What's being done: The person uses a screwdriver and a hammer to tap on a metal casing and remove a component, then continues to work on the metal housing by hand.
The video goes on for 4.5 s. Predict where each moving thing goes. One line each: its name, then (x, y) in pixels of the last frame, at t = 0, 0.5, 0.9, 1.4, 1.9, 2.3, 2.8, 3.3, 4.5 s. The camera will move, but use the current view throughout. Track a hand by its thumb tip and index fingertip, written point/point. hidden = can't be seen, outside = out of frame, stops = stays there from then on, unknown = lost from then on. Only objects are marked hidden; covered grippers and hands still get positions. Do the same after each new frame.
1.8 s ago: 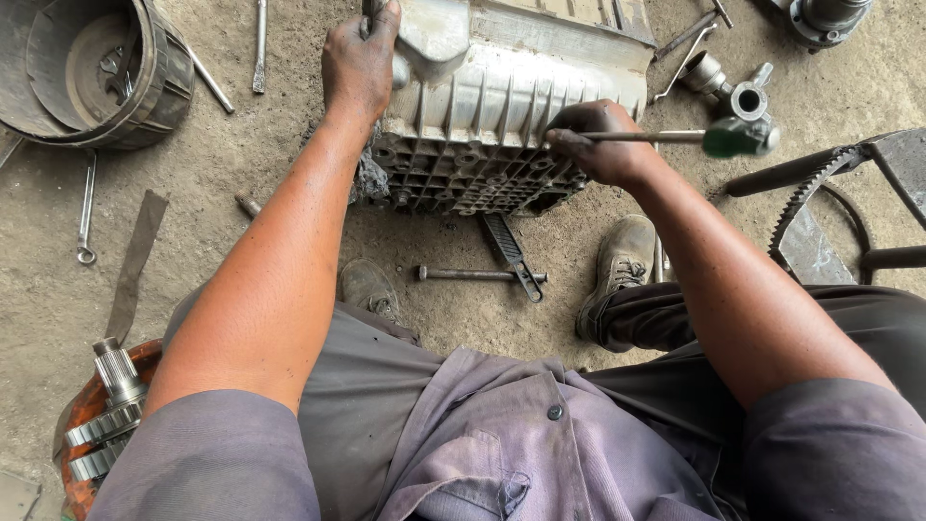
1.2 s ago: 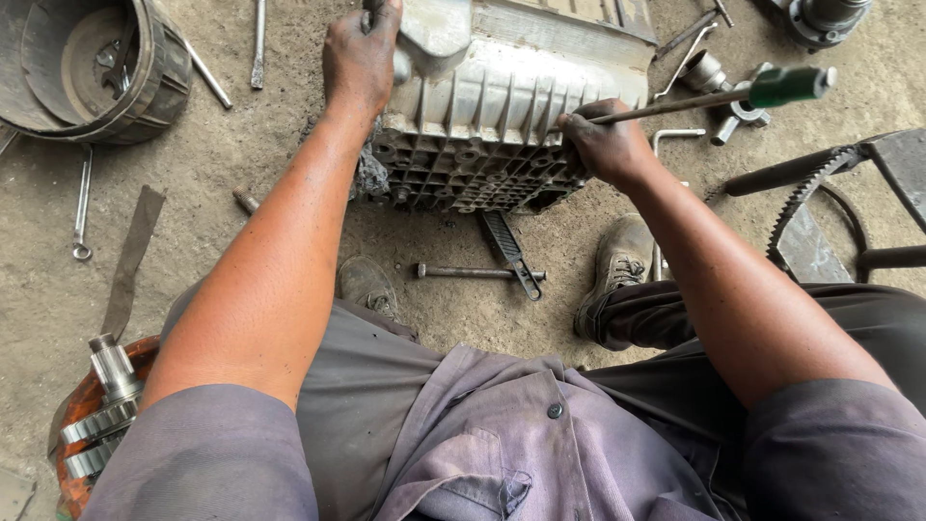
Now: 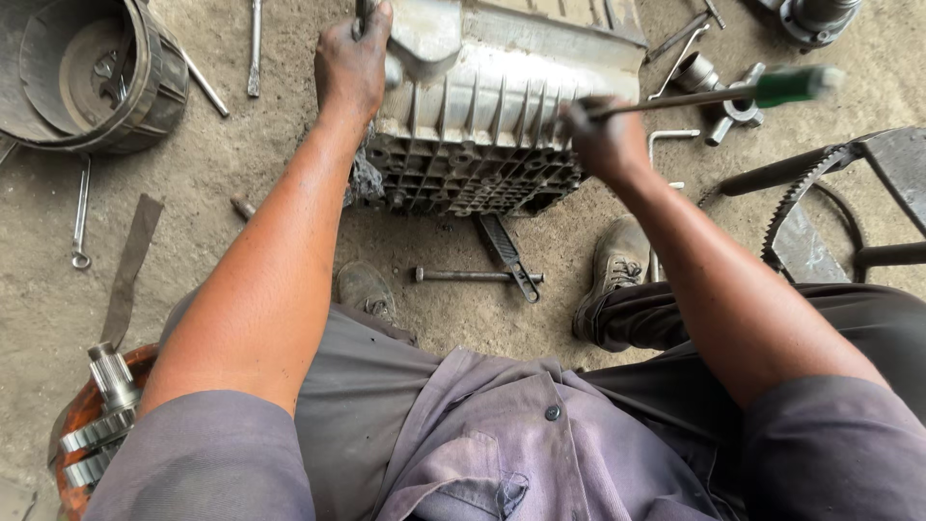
long green-handled screwdriver: (700, 98) (689, 108) (691, 60) (695, 75) (668, 90) (688, 74) (663, 126) (660, 139) (676, 54)
left hand: (384, 8)/(379, 55) (385, 3)/(374, 47) (389, 5)/(383, 54) (387, 7)/(377, 61) (385, 1)/(386, 47) (388, 2)/(386, 50) (383, 13)/(368, 33) (387, 6)/(388, 52) (388, 6)/(386, 48)
right hand: (564, 110)/(558, 133) (559, 120)/(553, 138) (558, 112)/(552, 135) (558, 107)/(555, 132) (552, 112)/(552, 130) (557, 104)/(557, 121) (547, 117)/(556, 139) (546, 121)/(554, 142) (552, 118)/(552, 143)

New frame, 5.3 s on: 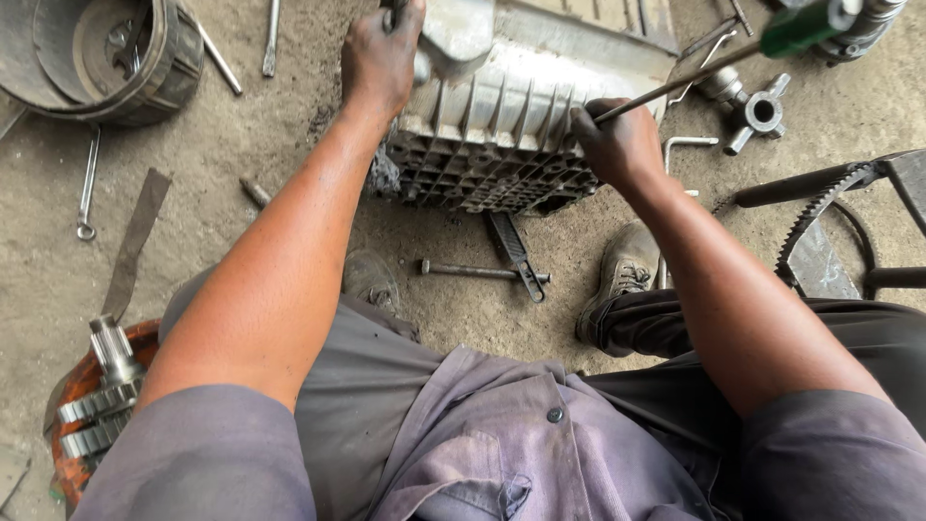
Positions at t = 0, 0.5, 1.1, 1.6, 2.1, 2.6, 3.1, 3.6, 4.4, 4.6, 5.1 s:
long green-handled screwdriver: (709, 68) (720, 48) (708, 50) (718, 45) (693, 96) (598, 242) (586, 239) (673, 146) (692, 102) (678, 93) (687, 85)
left hand: (418, 2)/(403, 52) (417, 10)/(415, 53) (417, 3)/(411, 35) (412, 1)/(397, 22) (411, 3)/(400, 22) (414, 3)/(399, 15) outside/(394, 26) (404, 7)/(394, 28) (405, 23)/(391, 26) (400, 22)/(396, 29) (396, 30)/(399, 32)
right hand: (574, 112)/(578, 140) (576, 111)/(577, 132) (578, 114)/(580, 133) (570, 124)/(580, 138) (578, 137)/(575, 140) (571, 168)/(563, 148) (569, 163)/(583, 175) (578, 133)/(580, 139) (590, 124)/(586, 130) (579, 124)/(577, 131) (585, 133)/(579, 137)

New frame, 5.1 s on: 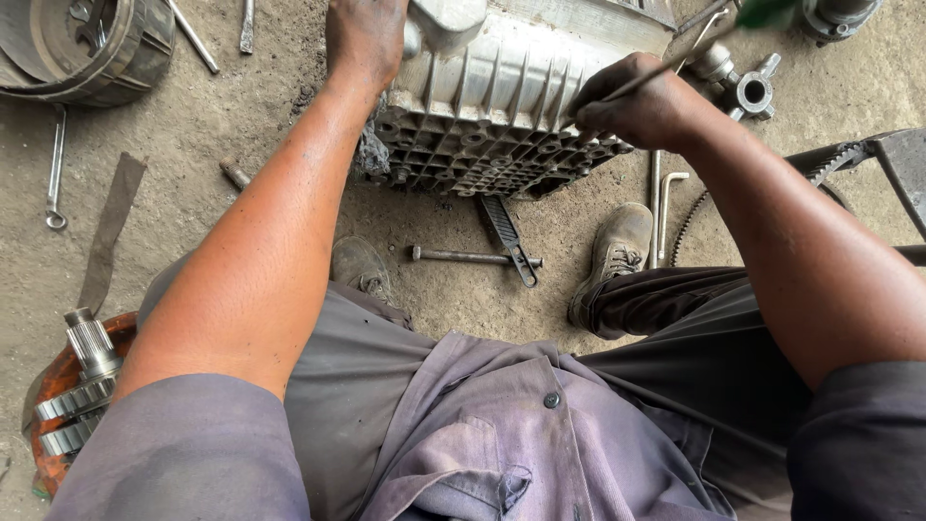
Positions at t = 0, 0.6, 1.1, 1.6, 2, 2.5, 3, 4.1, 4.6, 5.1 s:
long green-handled screwdriver: (687, 55) (678, 46) (674, 58) (690, 63) (696, 56) (696, 53) (729, 36) (697, 61) (679, 47) (674, 56)
left hand: (383, 0)/(385, 3) outside outside outside outside outside outside/(379, 18) outside/(392, 9) outside/(387, 14) outside/(385, 12)
right hand: (582, 108)/(575, 112) (585, 105)/(579, 106) (580, 105)/(576, 107) (581, 95)/(576, 108) (583, 93)/(578, 104) (581, 94)/(575, 104) (619, 77)/(612, 89) (589, 100)/(584, 111) stops

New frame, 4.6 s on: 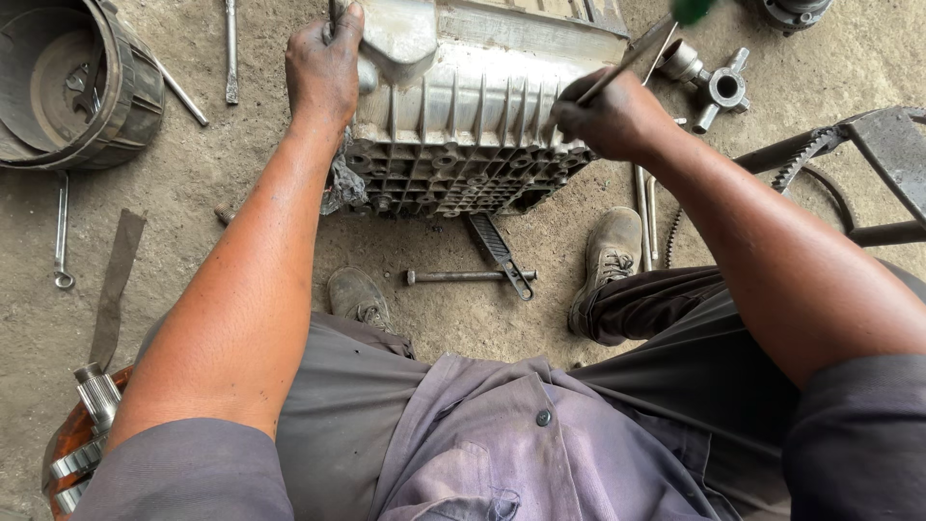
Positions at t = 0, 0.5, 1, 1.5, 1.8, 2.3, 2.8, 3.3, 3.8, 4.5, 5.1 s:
long green-handled screwdriver: (632, 58) (629, 67) (625, 84) (649, 132) (656, 135) (661, 143) (669, 131) (668, 115) (662, 85) (667, 111) (660, 105)
left hand: (354, 10)/(354, 58) (359, 6)/(353, 56) (357, 5)/(350, 57) (355, 10)/(341, 26) (359, 14)/(345, 30) (355, 5)/(336, 17) (350, 15)/(342, 25) (352, 12)/(345, 24) (356, 16)/(355, 62) (354, 16)/(353, 42) (357, 12)/(357, 39)
right hand: (556, 118)/(555, 132) (555, 120)/(551, 129) (563, 142)/(563, 147) (558, 126)/(558, 134) (563, 135)/(558, 138) (564, 136)/(555, 135) (558, 125)/(552, 119) (556, 128)/(550, 130) (553, 123)/(548, 129) (559, 130)/(550, 133) (556, 133)/(548, 133)

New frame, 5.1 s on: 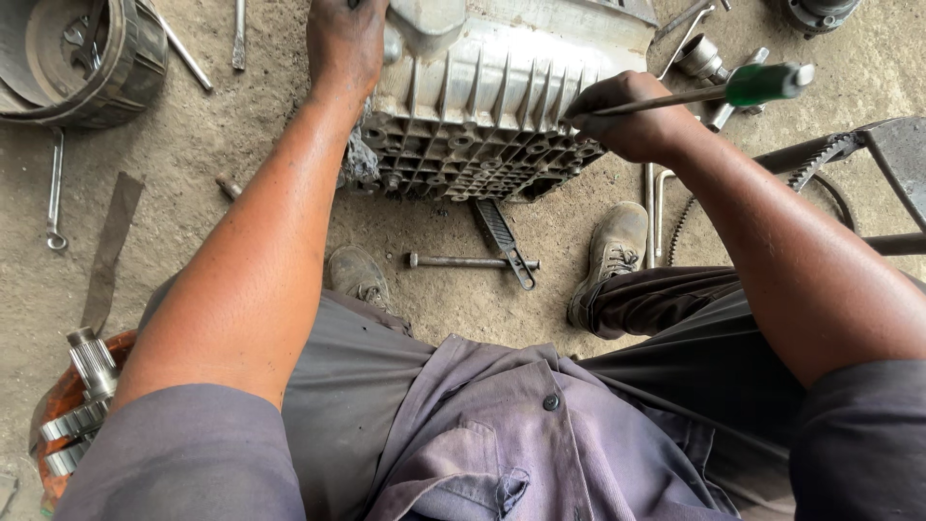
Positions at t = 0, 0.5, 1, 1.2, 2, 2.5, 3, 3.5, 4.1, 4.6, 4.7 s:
long green-handled screwdriver: (686, 98) (692, 55) (699, 63) (696, 71) (689, 96) (701, 58) (698, 68) (638, 81) (659, 77) (690, 73) (681, 65)
left hand: outside/(378, 7) outside/(377, 21) outside/(375, 40) outside/(377, 40) outside/(373, 43) outside/(377, 34) outside/(373, 32) outside/(371, 42) outside/(371, 37) outside/(377, 18) outside/(379, 31)
right hand: (577, 120)/(568, 120) (579, 110)/(573, 112) (576, 110)/(570, 115) (576, 121)/(568, 120) (576, 119)/(569, 122) (579, 106)/(570, 116) (573, 113)/(567, 121) (571, 118)/(572, 135) (572, 115)/(572, 115) (582, 116)/(587, 125) (579, 114)/(583, 124)

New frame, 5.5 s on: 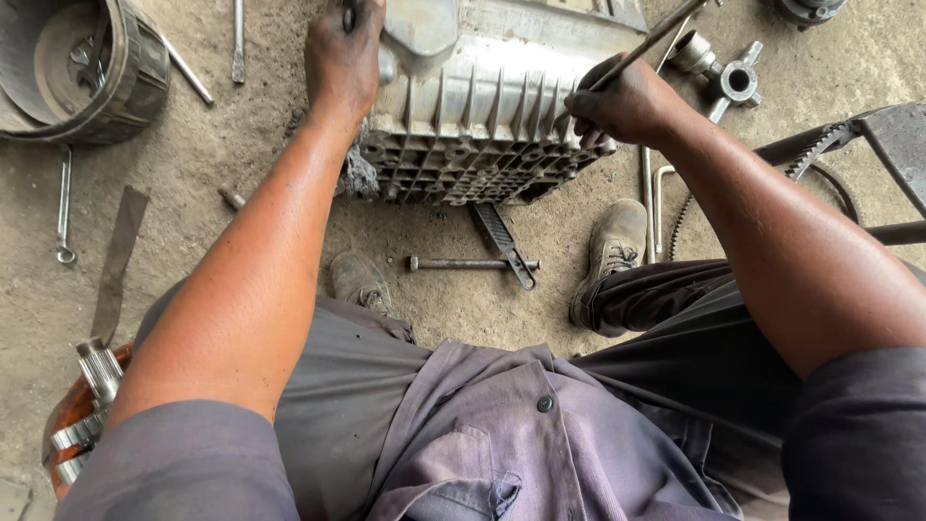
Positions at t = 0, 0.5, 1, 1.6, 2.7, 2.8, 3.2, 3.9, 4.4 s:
long green-handled screwdriver: (660, 32) (646, 32) (655, 49) (654, 31) (683, 42) (671, 31) (686, 28) (694, 30) (725, 43)
left hand: outside/(367, 54) outside/(375, 49) outside/(374, 52) outside/(375, 43) outside/(367, 21) outside/(366, 27) outside/(364, 26) outside outside
right hand: (571, 101)/(576, 119) (573, 104)/(578, 121) (570, 112)/(577, 130) (574, 103)/(582, 120) (585, 108)/(582, 112) (587, 104)/(582, 107) (591, 93)/(587, 99) stops

